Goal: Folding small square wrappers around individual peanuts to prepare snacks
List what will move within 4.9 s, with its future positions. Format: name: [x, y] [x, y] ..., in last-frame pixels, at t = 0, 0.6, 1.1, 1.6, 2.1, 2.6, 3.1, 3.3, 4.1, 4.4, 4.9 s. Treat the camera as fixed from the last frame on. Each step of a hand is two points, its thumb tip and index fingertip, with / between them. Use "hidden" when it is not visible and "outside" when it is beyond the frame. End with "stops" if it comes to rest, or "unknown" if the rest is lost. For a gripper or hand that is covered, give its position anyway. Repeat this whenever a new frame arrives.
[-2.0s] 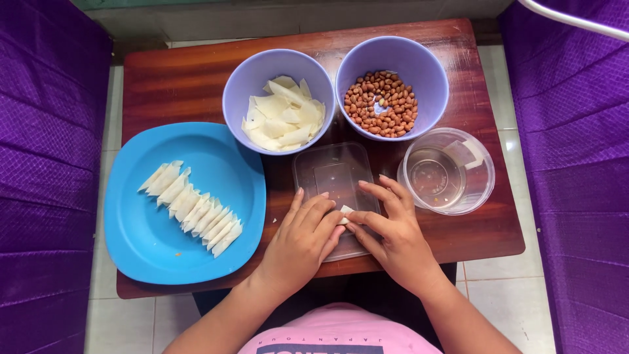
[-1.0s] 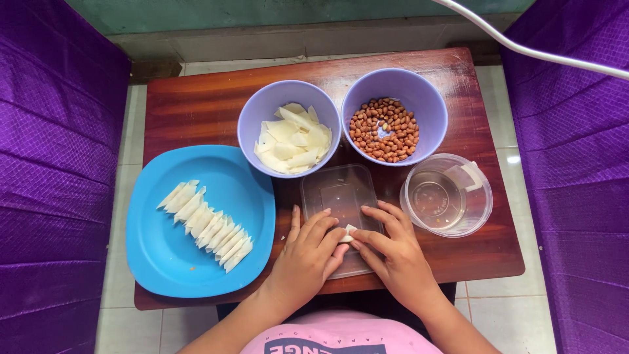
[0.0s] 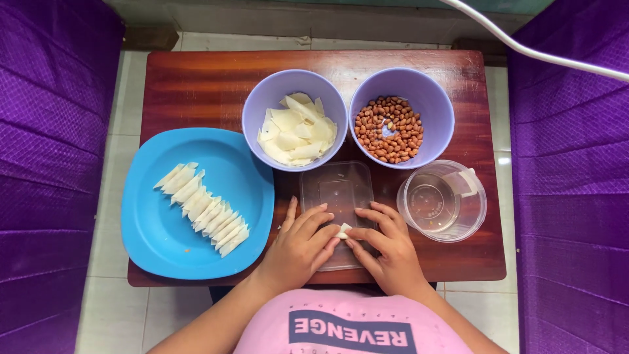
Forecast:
left hand: [336, 239]/[337, 231] [336, 240]/[335, 233] [339, 240]/[338, 233] [338, 241]/[335, 235] [339, 241]/[335, 230] [337, 244]/[343, 238] [338, 248]/[340, 244] [340, 253]/[340, 249] stops
right hand: [350, 240]/[350, 234] [345, 241]/[344, 231] [349, 240]/[348, 232] [347, 240]/[345, 233] [346, 242]/[343, 235] [349, 240]/[345, 234] [410, 234]/[429, 234] [413, 230]/[429, 235] [380, 258]/[364, 244] [361, 248]/[345, 236] [354, 245]/[339, 238]

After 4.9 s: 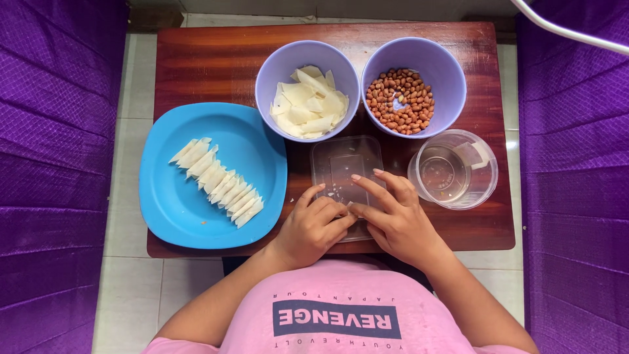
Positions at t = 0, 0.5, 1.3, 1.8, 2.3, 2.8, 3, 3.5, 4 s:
left hand: [353, 225]/[353, 219] [352, 222]/[353, 218] [348, 210]/[347, 207] [347, 207]/[346, 205] [347, 209]/[343, 203] [350, 210]/[348, 201] [349, 209]/[344, 203] [352, 214]/[349, 207] [352, 213]/[350, 205]
right hand: [366, 215]/[351, 207] [374, 214]/[357, 205] [357, 209]/[355, 202] stops

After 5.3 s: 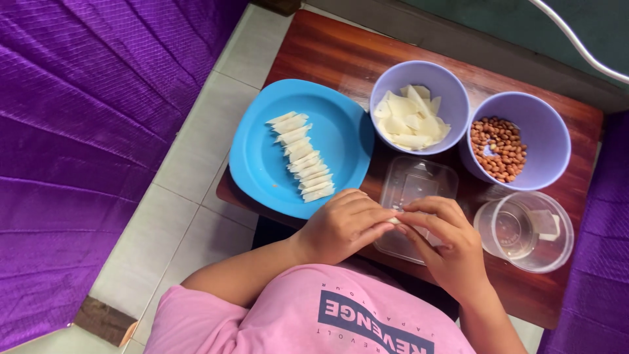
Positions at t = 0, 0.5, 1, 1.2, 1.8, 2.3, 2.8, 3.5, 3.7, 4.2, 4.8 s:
white rolled wrapper: [395, 219] [296, 164] [282, 137] [284, 138] [283, 138] hidden hidden hidden hidden hidden hidden
white square wrapper: hidden hidden hidden hidden hidden hidden [419, 136] [440, 116] [443, 144] [439, 214] [441, 224]
left hand: [393, 225]/[395, 214] [301, 169]/[301, 161] [282, 139]/[281, 135] [281, 141]/[280, 137] [282, 143]/[280, 141] [357, 140]/[356, 135] [400, 144]/[398, 138] [433, 110]/[433, 119] [427, 144]/[449, 139] [432, 202]/[449, 174] [433, 221]/[444, 189]
right hand: [401, 228]/[398, 216] [303, 164]/[303, 159] [291, 133]/[290, 131] [289, 133]/[290, 132] [293, 139]/[291, 133] [411, 129]/[402, 115] [431, 145]/[437, 142] [442, 123]/[441, 115] [449, 151]/[448, 129] [444, 220]/[452, 192] [433, 223]/[447, 196]

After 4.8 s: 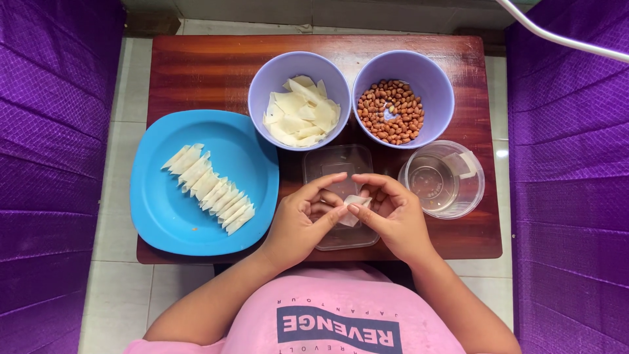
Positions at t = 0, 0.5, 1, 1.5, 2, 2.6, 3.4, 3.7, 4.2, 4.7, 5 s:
left hand: [344, 210]/[345, 175] [334, 202]/[340, 180] [330, 211]/[341, 205] [329, 223]/[335, 219] [337, 219]/[337, 203] [338, 216]/[335, 201] [337, 220]/[339, 208] [364, 168]/[360, 155] [368, 109]/[375, 105] [364, 83]/[368, 96] [370, 109]/[370, 112]
right hand: [350, 209]/[356, 178] [353, 216]/[358, 181] [362, 205]/[352, 205] [357, 208]/[346, 201] [350, 225]/[351, 217] [352, 225]/[350, 216] [354, 228]/[349, 219] [417, 163]/[412, 143] [384, 146]/[391, 110] [416, 112]/[407, 108] [398, 137]/[394, 132]

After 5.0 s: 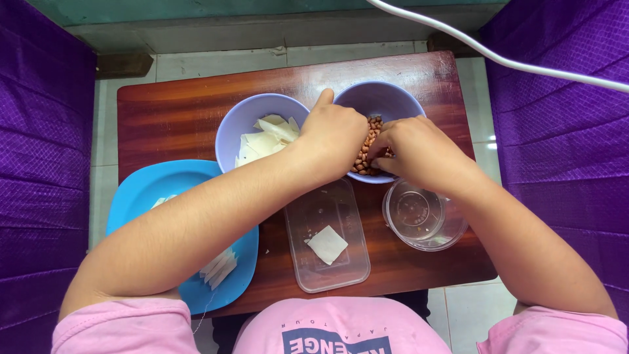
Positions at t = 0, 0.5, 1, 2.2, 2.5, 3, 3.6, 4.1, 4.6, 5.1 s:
left hand: [346, 137]/[347, 140] [355, 138]/[355, 143] [367, 230]/[364, 223] [320, 261]/[321, 253] [323, 262]/[322, 258] [322, 259]/[322, 253] [324, 252]/[321, 252] [326, 257]/[322, 256] [327, 257]/[324, 255] [331, 267]/[326, 257]
right hand: [376, 165]/[373, 161] [370, 160]/[379, 151] [362, 232]/[370, 220] [331, 258]/[332, 254] [332, 258]/[331, 253] [332, 265]/[331, 257] [334, 263]/[331, 256] [336, 257]/[334, 254] stops

